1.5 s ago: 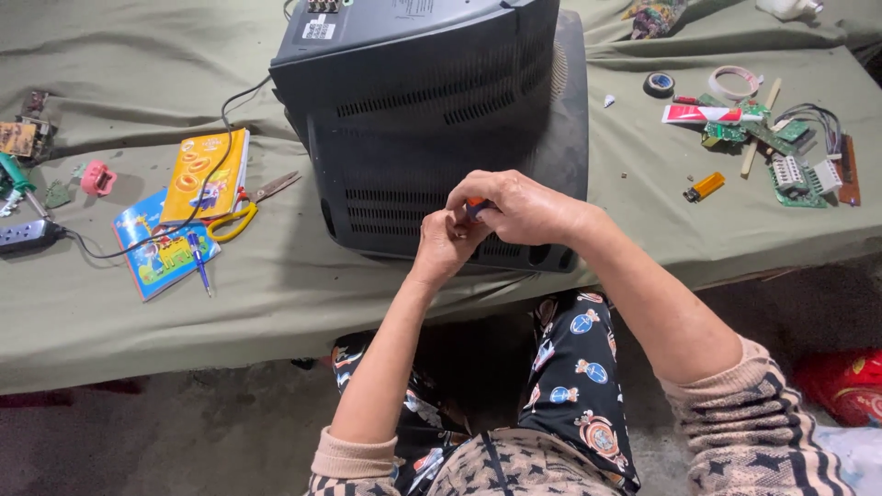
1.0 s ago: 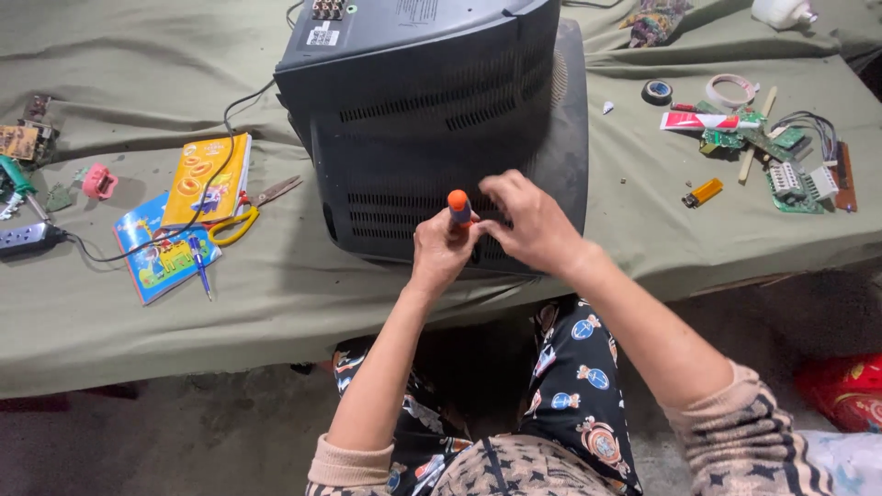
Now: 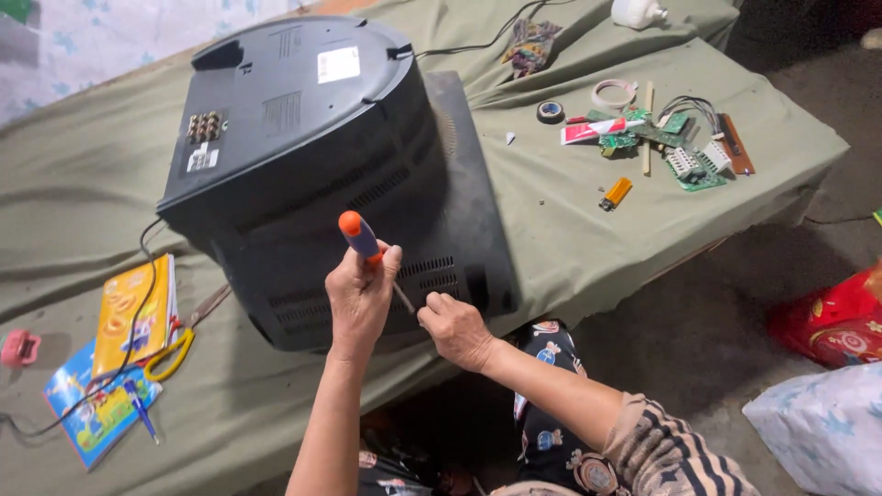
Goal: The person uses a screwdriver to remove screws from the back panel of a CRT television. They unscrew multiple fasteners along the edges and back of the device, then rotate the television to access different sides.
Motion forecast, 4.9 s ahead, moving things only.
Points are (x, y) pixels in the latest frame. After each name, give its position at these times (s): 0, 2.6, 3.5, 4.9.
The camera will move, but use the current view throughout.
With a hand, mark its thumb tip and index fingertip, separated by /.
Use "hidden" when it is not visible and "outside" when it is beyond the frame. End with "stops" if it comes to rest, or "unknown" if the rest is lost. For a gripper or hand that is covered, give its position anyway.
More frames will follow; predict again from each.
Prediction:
orange and blue screwdriver: (364, 244) hidden hidden (410, 266)
long green circuit board: (659, 135) (607, 128) (635, 130) (635, 130)
right hand: (420, 316)/(428, 324) (615, 116)/(631, 100) (550, 110)/(542, 109) (543, 117)/(546, 100)

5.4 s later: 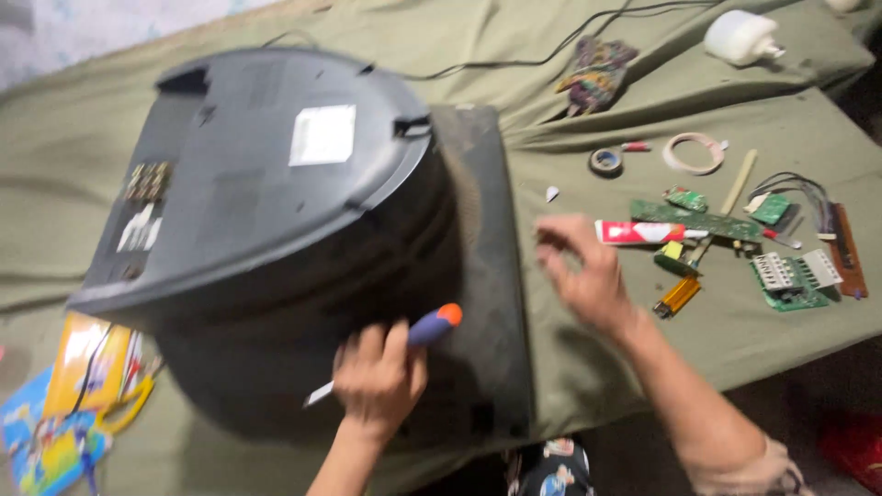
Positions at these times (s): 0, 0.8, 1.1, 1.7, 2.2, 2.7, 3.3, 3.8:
orange and blue screwdriver: (420, 333) (551, 479) (541, 461) (533, 486) (553, 472) (534, 457) (508, 394) (501, 389)
left hand: (407, 340)/(399, 320) (260, 401)/(256, 373) (252, 420)/(244, 393) (346, 456)/(331, 446) (469, 433)/(474, 424) (480, 420)/(489, 402) (504, 407)/(504, 413) (501, 404)/(503, 402)
right hand: (543, 255)/(538, 228) (571, 486)/(573, 463) (570, 461)/(568, 448) (523, 469)/(536, 468) (543, 456)/(560, 459) (521, 442)/(540, 445) (493, 409)/(504, 379) (488, 408)/(484, 376)

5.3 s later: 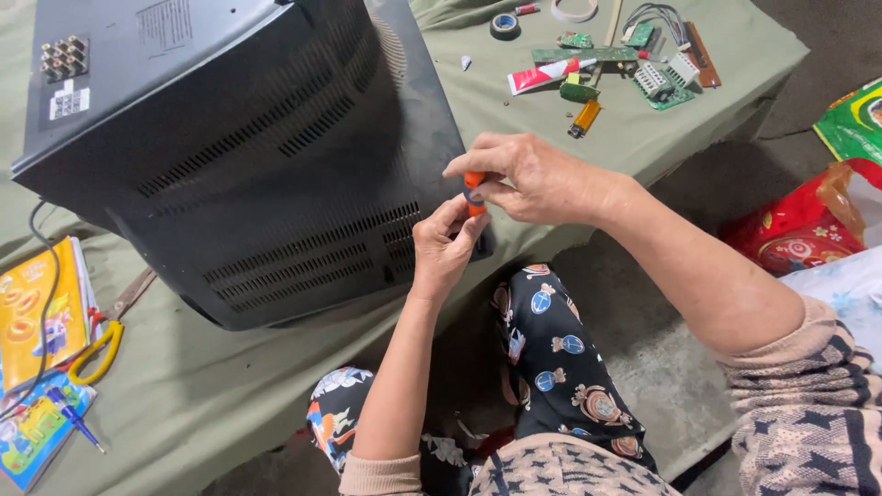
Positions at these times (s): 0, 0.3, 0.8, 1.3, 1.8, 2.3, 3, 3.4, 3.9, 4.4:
right hand: (479, 190)/(448, 174) (464, 186)/(480, 180) (470, 183)/(458, 162) (479, 197)/(457, 179) (471, 189)/(473, 179) (464, 188)/(479, 178) (465, 189)/(479, 181) (472, 197)/(465, 185) (477, 191)/(473, 180) (477, 189)/(447, 171)

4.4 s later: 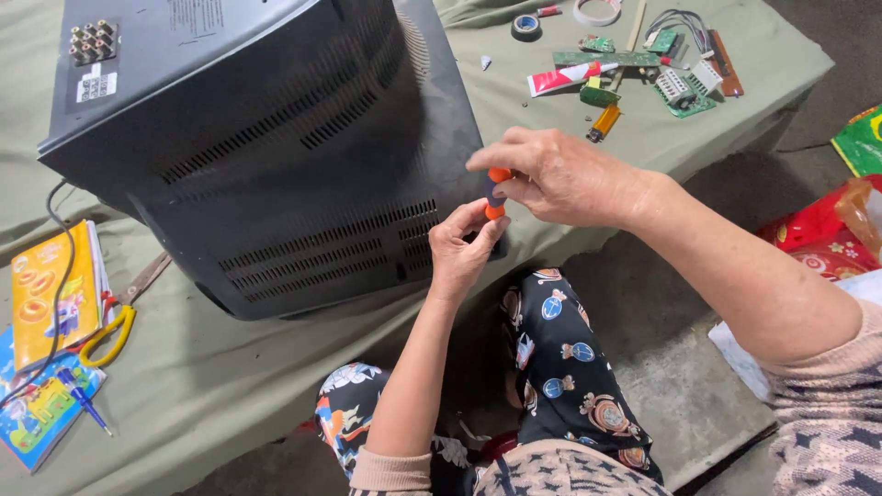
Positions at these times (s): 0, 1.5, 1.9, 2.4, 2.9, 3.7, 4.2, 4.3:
right hand: (499, 186)/(470, 166) (495, 188)/(516, 181) (508, 196)/(495, 176) (478, 191)/(505, 168) (477, 184)/(527, 176) (491, 202)/(497, 174) (480, 193)/(521, 176) (496, 197)/(507, 176)

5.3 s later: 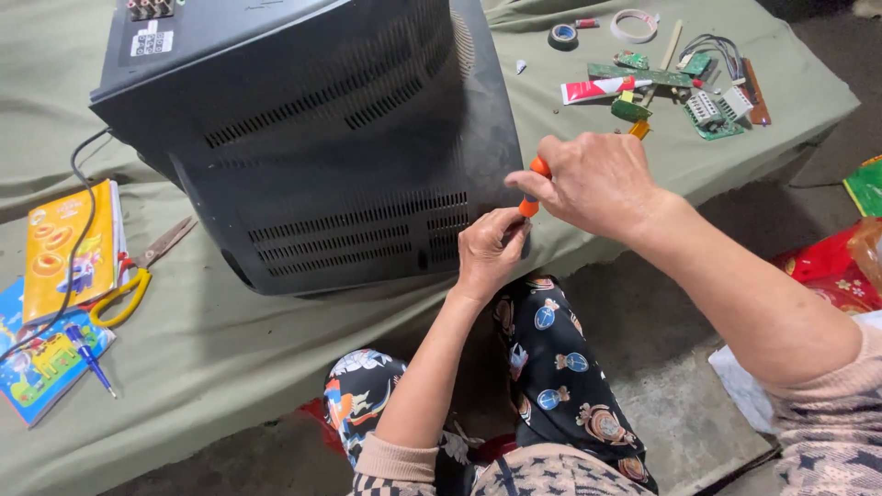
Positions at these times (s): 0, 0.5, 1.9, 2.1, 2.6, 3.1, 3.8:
orange and blue screwdriver: (532, 193) (531, 193) (560, 201) (555, 200) (537, 199) (527, 203) (538, 200)
left hand: (522, 225)/(529, 218) (523, 226)/(529, 220) (333, 376)/(322, 357) (308, 405)/(295, 391) (476, 302)/(470, 287) (514, 251)/(507, 252) (516, 250)/(506, 255)
right hand: (514, 178)/(560, 178) (514, 180)/(561, 170) (570, 197)/(549, 169) (552, 199)/(577, 189) (521, 200)/(511, 164) (505, 202)/(546, 186) (523, 193)/(563, 179)

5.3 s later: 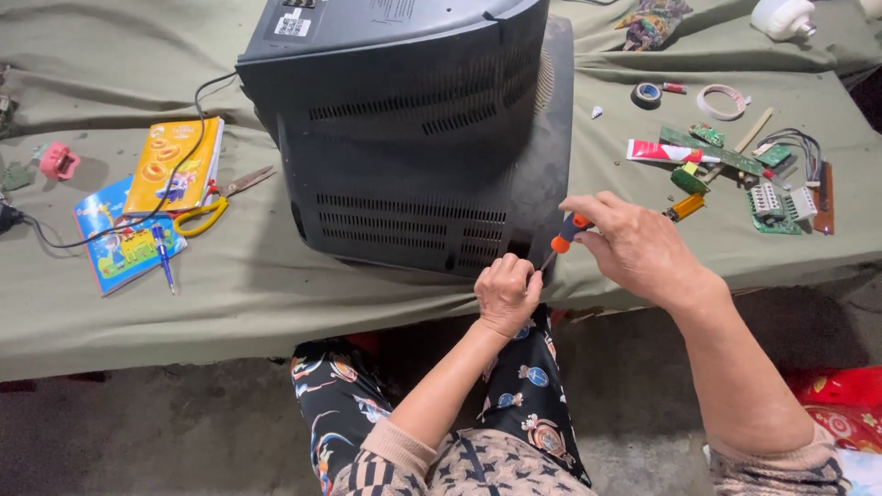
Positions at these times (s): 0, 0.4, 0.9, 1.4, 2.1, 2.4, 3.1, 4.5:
right hand: (582, 236)/(566, 207) (555, 230)/(587, 224) (565, 229)/(589, 221) (584, 229)/(567, 211) (579, 235)/(580, 214) (545, 222)/(582, 219) (552, 220)/(590, 221) (576, 240)/(557, 197)

